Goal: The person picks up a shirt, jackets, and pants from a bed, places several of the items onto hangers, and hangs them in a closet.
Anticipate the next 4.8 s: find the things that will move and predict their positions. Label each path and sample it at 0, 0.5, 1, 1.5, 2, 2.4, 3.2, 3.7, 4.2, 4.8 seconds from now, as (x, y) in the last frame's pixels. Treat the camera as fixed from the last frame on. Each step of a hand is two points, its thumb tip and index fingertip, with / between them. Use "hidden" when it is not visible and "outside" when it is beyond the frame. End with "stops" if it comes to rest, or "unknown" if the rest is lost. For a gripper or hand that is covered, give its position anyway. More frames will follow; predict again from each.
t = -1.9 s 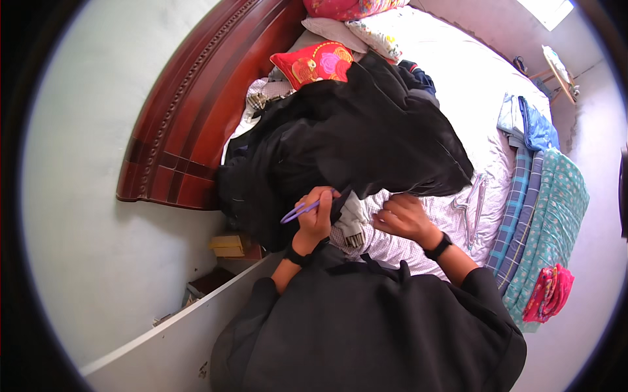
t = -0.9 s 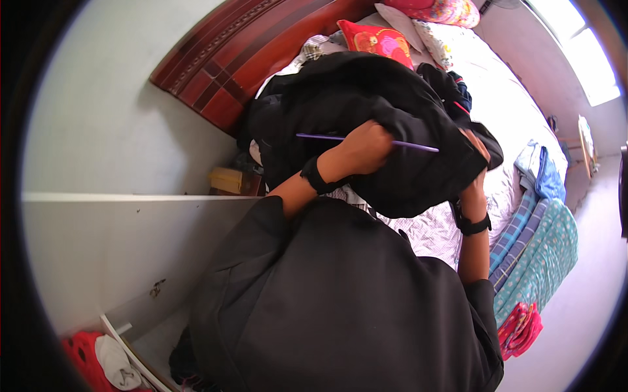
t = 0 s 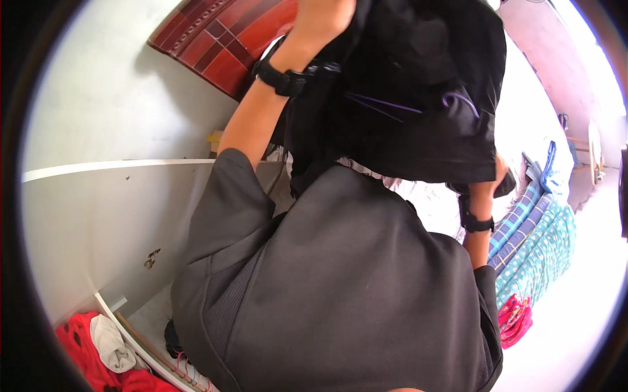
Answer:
black and white hooded jacket: (412, 93) (445, 151) (468, 142) (492, 172) (489, 168) (358, 103) (355, 118) (368, 113) (373, 125) (383, 121)
purple hanger: (432, 108) (500, 146) (524, 149) (531, 214) (521, 134) (343, 52) stops
left hand: outside (492, 111)/(493, 92) (403, 97)/(390, 70) (454, 207)/(452, 194) (452, 202)/(452, 185) (309, 75)/(303, 68) (314, 193)/(302, 183) (403, 174)/(402, 155) (388, 204)/(400, 192) (407, 199)/(396, 192)
right hand: (473, 148)/(481, 148) (463, 129)/(469, 129) (489, 146)/(495, 145) (498, 160)/(503, 157) (496, 126)/(501, 122) (383, 72)/(392, 61) (396, 187)/(407, 162) (418, 177)/(416, 179) (431, 177)/(430, 177) (436, 175)/(432, 177)

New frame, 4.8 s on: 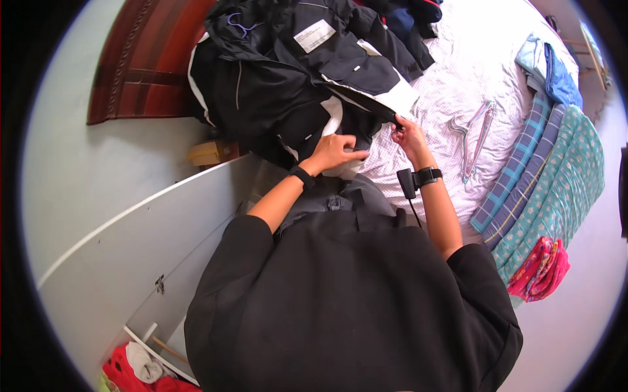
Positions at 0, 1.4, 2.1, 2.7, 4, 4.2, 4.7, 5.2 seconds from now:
black and white hooded jacket: (304, 78) (301, 74) (292, 83) (291, 82) (284, 76) (282, 81) (287, 78) (303, 67)
left hand: (365, 154)/(351, 149) (378, 128)/(377, 118) (362, 126)/(362, 126) (356, 122)/(358, 120) (367, 122)/(355, 119) (362, 121)/(352, 120) (364, 118)/(355, 119) (296, 49)/(291, 52)
right hand: (397, 113)/(393, 117) (374, 101)/(369, 105) (378, 101)/(369, 106) (371, 110)/(360, 112) (368, 108)/(360, 111) (361, 120)/(357, 113) (378, 125)/(377, 116) (432, 125)/(433, 117)

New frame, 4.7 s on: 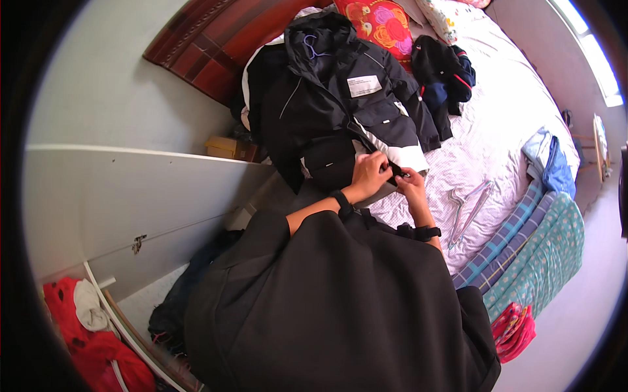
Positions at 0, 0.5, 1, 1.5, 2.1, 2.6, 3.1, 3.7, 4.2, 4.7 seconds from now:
black and white hooded jacket: (339, 110) (356, 106) (348, 105) (352, 110) (341, 115) (340, 110) (335, 108) (327, 107) (343, 108) (346, 104)
purple hanger: (314, 53) (314, 53) (314, 53) (314, 53) (314, 53) (314, 53) (314, 53) (314, 53) (328, 64) (325, 61)
left hand: (389, 164)/(382, 162) (354, 89)/(348, 90) (311, 51)/(308, 51) (315, 54)/(313, 50) (365, 122)/(387, 115) (367, 124)/(370, 121) (351, 141)/(355, 133) (336, 72)/(336, 63) (332, 63)/(325, 64) (330, 65)/(325, 64)
right hand: (397, 173)/(397, 166) (441, 182)/(443, 176) (450, 221)/(454, 216) (443, 221)/(440, 221) (434, 218)/(443, 226) (432, 222)/(439, 228) (441, 219)/(446, 224) (437, 225)/(442, 229) (425, 233)/(431, 237) (421, 233)/(426, 239)

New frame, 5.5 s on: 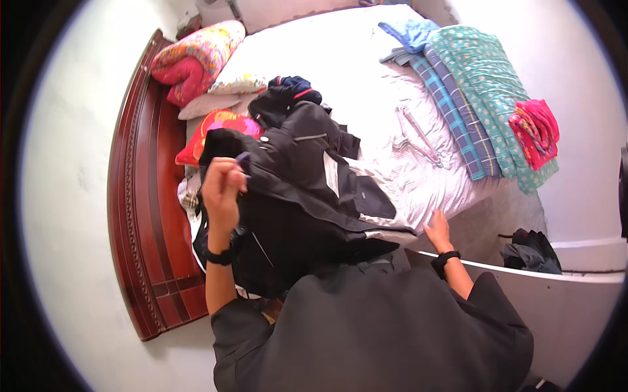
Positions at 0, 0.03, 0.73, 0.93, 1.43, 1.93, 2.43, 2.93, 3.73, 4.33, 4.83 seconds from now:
black and white hooded jacket: (299, 196) (303, 197) (437, 247) (437, 261) (421, 347) outside outside outside outside hidden hidden
purple hanger: (242, 165) (258, 170) (441, 307) (425, 317) (386, 327) (362, 386) outside hidden hidden hidden hidden
left hand: (235, 166)/(239, 170) (257, 173)/(257, 176) (421, 321)/(428, 312) (399, 323)/(412, 314) (374, 311)/(431, 301) (412, 355)/(423, 348) outside outside outside (397, 307)/(403, 301) (338, 245)/(334, 245)
right hand: (426, 221)/(433, 209) (423, 216)/(433, 201) (436, 258)/(443, 248) (418, 282)/(427, 276) (387, 349)/(392, 355) (364, 384)/(368, 386) outside outside outside (438, 343)/(444, 341) (417, 218)/(416, 218)

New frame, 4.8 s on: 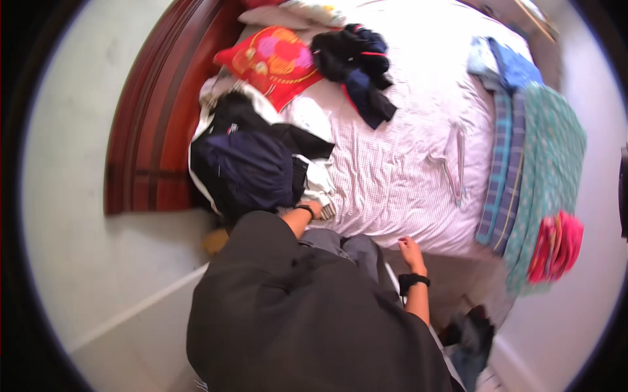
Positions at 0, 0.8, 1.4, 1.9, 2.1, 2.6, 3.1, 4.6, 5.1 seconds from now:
navy shorts: (250, 169) (245, 166) (311, 189) (367, 213) (370, 228) (386, 225) (361, 244) (405, 208) (405, 214)
left hand: (316, 212)/(314, 209) (274, 186)/(253, 187) (356, 218)/(356, 214) (367, 197)/(356, 163) (361, 194)/(359, 177) (326, 225)/(324, 217) (300, 254)/(303, 253) (317, 201)/(324, 193) (337, 219)/(326, 215)
right hand: (399, 238)/(399, 236) (404, 202)/(401, 205) (357, 185)/(348, 192) (365, 216)/(371, 194) (388, 218)/(405, 198) (440, 214)/(447, 205) (413, 260)/(419, 251) (457, 246)/(457, 234) (441, 257)/(441, 245)

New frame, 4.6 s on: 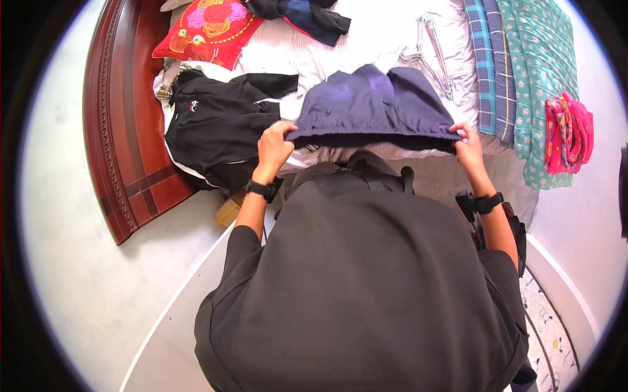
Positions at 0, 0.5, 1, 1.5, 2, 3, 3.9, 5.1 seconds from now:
navy shorts: (373, 108) (374, 123) (379, 119) (390, 129) (385, 140) (376, 64) (364, 68) (375, 81)
left hand: (288, 135)/(293, 124) (316, 146)/(304, 146) (312, 153)/(318, 147) (321, 174)/(318, 163) (308, 185)/(320, 173) (250, 73)/(248, 44) (270, 7)/(277, 20) (370, 95)/(361, 77)
right hand: (457, 140)/(452, 127) (445, 156)/(441, 143) (442, 152)/(437, 142) (462, 138)/(461, 131) (465, 162)/(460, 144) (512, 62)/(502, 54) (464, 52)/(463, 74) (396, 77)/(382, 89)

